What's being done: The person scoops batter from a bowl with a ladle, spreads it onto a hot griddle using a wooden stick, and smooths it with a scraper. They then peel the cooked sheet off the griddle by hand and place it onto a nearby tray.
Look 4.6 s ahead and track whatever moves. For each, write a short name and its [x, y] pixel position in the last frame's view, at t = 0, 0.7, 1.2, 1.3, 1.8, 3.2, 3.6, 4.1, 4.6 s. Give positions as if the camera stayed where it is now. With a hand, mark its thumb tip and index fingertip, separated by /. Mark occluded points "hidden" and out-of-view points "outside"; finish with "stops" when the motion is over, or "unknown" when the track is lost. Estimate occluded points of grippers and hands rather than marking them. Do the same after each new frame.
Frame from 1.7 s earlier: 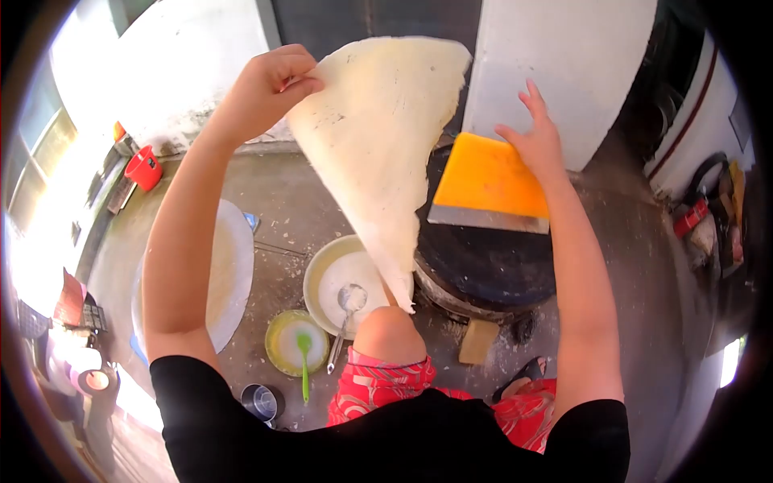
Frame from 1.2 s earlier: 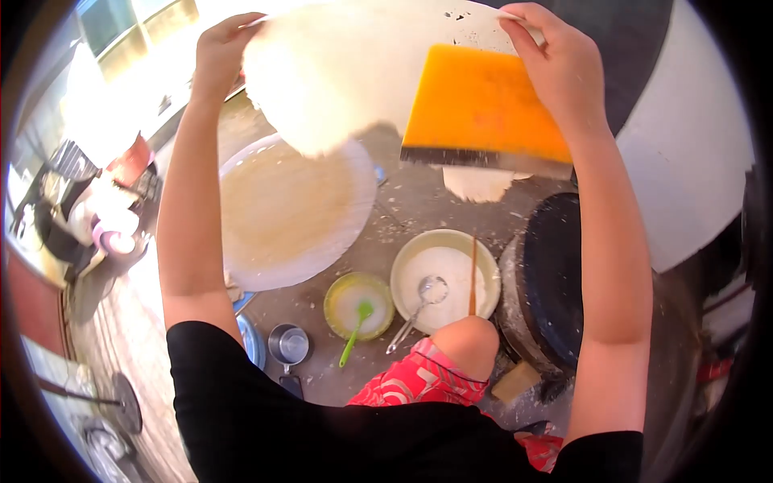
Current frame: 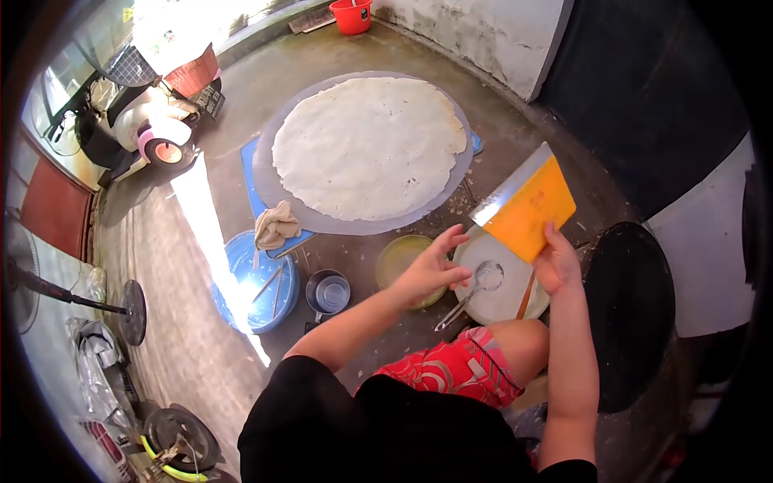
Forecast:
orange scraper with metal blade: [527, 203] [367, 166] [358, 173] stops
long wooden spreading stick: [527, 293] [527, 293] [527, 293] [527, 293] [527, 293] [600, 306] [613, 379] [611, 335] [470, 309]
left hand: [461, 262]/[464, 234] [353, 180]/[356, 183] [308, 200]/[311, 210] [307, 197]/[310, 209] [313, 197]/[312, 200] [437, 293]/[438, 279] [437, 308]/[439, 296] [412, 313]/[410, 299] [396, 315]/[392, 303]
right hand: [554, 222]/[540, 214] [541, 328]/[539, 325] [536, 338]/[532, 335] [534, 339]/[531, 335] [531, 345]/[526, 346] [595, 373]/[612, 357] [565, 415]/[583, 406] [584, 401]/[587, 392] [499, 332]/[496, 326]

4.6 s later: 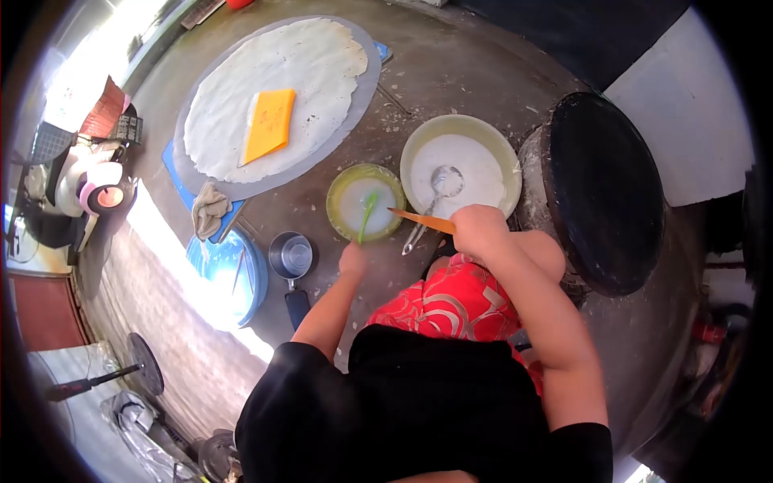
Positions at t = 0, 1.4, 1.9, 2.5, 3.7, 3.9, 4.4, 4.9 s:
long wooden spreading stick: [429, 221] [458, 202] [471, 199] [473, 192] [589, 226] [585, 236] [591, 222] [605, 222]
green plastic spatula: [366, 215] [360, 232] [360, 232] [360, 232] [360, 215] [358, 216] [393, 183] [501, 176]
left hand: [363, 254]/[355, 243] [342, 285]/[337, 281] [310, 318]/[294, 319] [308, 312]/[290, 312] [370, 241]/[358, 227] [359, 246]/[350, 237] [380, 223]/[377, 218] [486, 199]/[484, 200]
right hand: [467, 237]/[462, 231] [525, 242]/[518, 224] [538, 261]/[535, 243] [536, 262]/[535, 241] [603, 313]/[605, 299] [600, 318]/[602, 304] [609, 302]/[610, 287] [612, 301]/[615, 286]

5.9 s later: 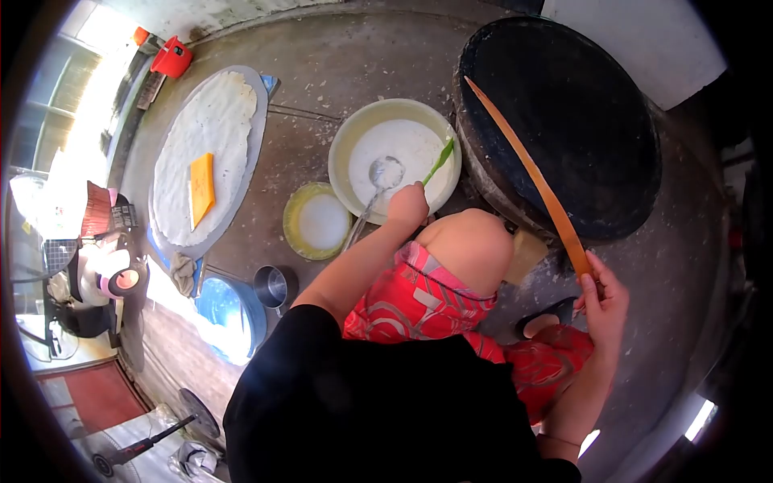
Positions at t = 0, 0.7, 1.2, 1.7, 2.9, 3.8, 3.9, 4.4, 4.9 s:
long wooden spreading stick: [540, 179] [537, 175] [535, 172] hidden [527, 178] [514, 190] [503, 181] [469, 182] [504, 176]
green plastic spatula: [438, 162] [423, 153] [437, 136] [433, 158] [410, 168] [326, 229] stops
left hand: [418, 198]/[417, 195] [411, 184]/[412, 187] [426, 174]/[427, 171] [413, 193]/[413, 189] [393, 197]/[395, 201] [316, 254]/[315, 247] [314, 252]/[315, 246] [347, 234]/[353, 243] [382, 205]/[392, 213]

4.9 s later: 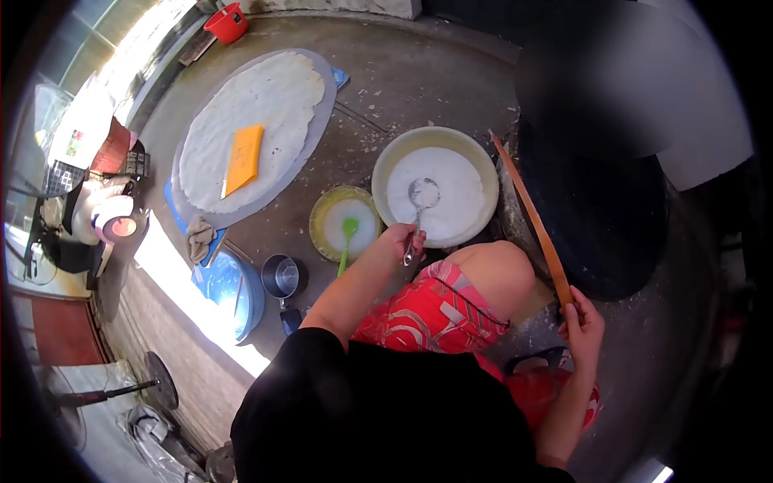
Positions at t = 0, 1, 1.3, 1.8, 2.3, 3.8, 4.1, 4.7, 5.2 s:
long wooden spreading stick: [536, 221] [540, 239] [543, 234] [538, 232] [541, 230] [550, 216] [550, 217] [554, 223] [553, 227]
metal ladle: [418, 215] [420, 208] [428, 207] [428, 207] [430, 213] [414, 225] [395, 209] [409, 225] [406, 182]
left hand: [413, 223]/[421, 232] [401, 226]/[396, 227] [403, 221]/[399, 223] [414, 225]/[420, 228] [403, 228]/[399, 228] [409, 239]/[416, 242] [378, 239]/[389, 241] [404, 241]/[410, 243] [384, 222]/[400, 217]
right hand: [570, 307]/[572, 288] [568, 318]/[571, 300] [570, 313]/[574, 295] [569, 311]/[572, 295] [570, 310]/[572, 292] [573, 304]/[573, 303] [573, 306]/[574, 303] [573, 308]/[573, 307] [569, 319]/[574, 314]

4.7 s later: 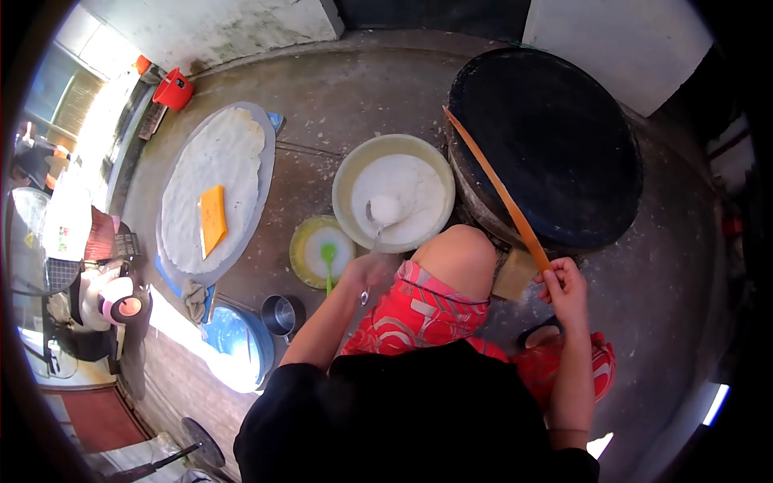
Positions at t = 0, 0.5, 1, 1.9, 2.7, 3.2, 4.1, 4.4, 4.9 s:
long wooden spreading stick: [504, 193] [505, 198] [551, 200] [523, 139] [525, 113] [503, 120] [527, 100] [543, 94] [553, 87]
metal ladle: [377, 237] [352, 198] [418, 94] [468, 108] [480, 50] [453, 61] [398, 192] stops
left hand: [372, 253]/[379, 253] [334, 243]/[349, 234] [399, 119]/[421, 119] [478, 148]/[464, 134] [470, 64]/[489, 56] [437, 93]/[461, 77] [390, 213]/[402, 203] stops
right hand: [550, 271]/[549, 269] [549, 282]/[553, 277] [578, 283]/[580, 268] [556, 199]/[557, 175] [558, 168]/[553, 143] [546, 170]/[542, 147] [549, 148]/[550, 127] [556, 140]/[558, 121] [563, 134]/[566, 114]

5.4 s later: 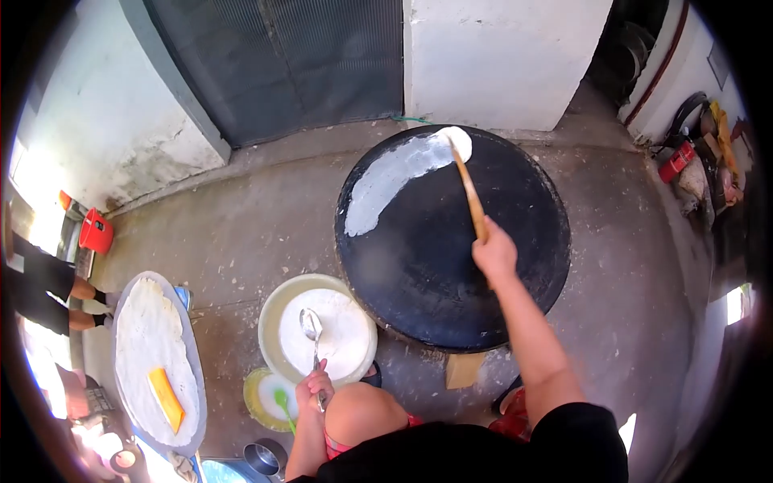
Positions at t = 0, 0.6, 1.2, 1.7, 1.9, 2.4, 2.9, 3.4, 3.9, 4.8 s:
long wooden spreading stick: [469, 190] [494, 184] [477, 193] [529, 197] [529, 206] [548, 203] [499, 206] [501, 205] [461, 231] [432, 258]
metal ladle: [315, 350] [315, 350] [312, 350] [310, 348] [301, 347] [297, 341] [300, 340] [297, 348] [296, 346] hidden
left hand: [314, 371]/[322, 361] [312, 369]/[322, 361] [311, 369]/[321, 360] [308, 370]/[316, 362] [300, 367]/[308, 358] [296, 369]/[308, 357] [300, 363]/[311, 351] [297, 366]/[308, 357] [295, 367]/[307, 359] unknown
right hand: [482, 239]/[486, 214] [501, 242]/[509, 215] [491, 254]/[499, 222] [531, 254]/[542, 229] [543, 269]/[546, 252] [558, 233]/[553, 222] [522, 236]/[518, 227] [510, 240]/[507, 230] [496, 260]/[491, 249] [470, 286]/[465, 274]

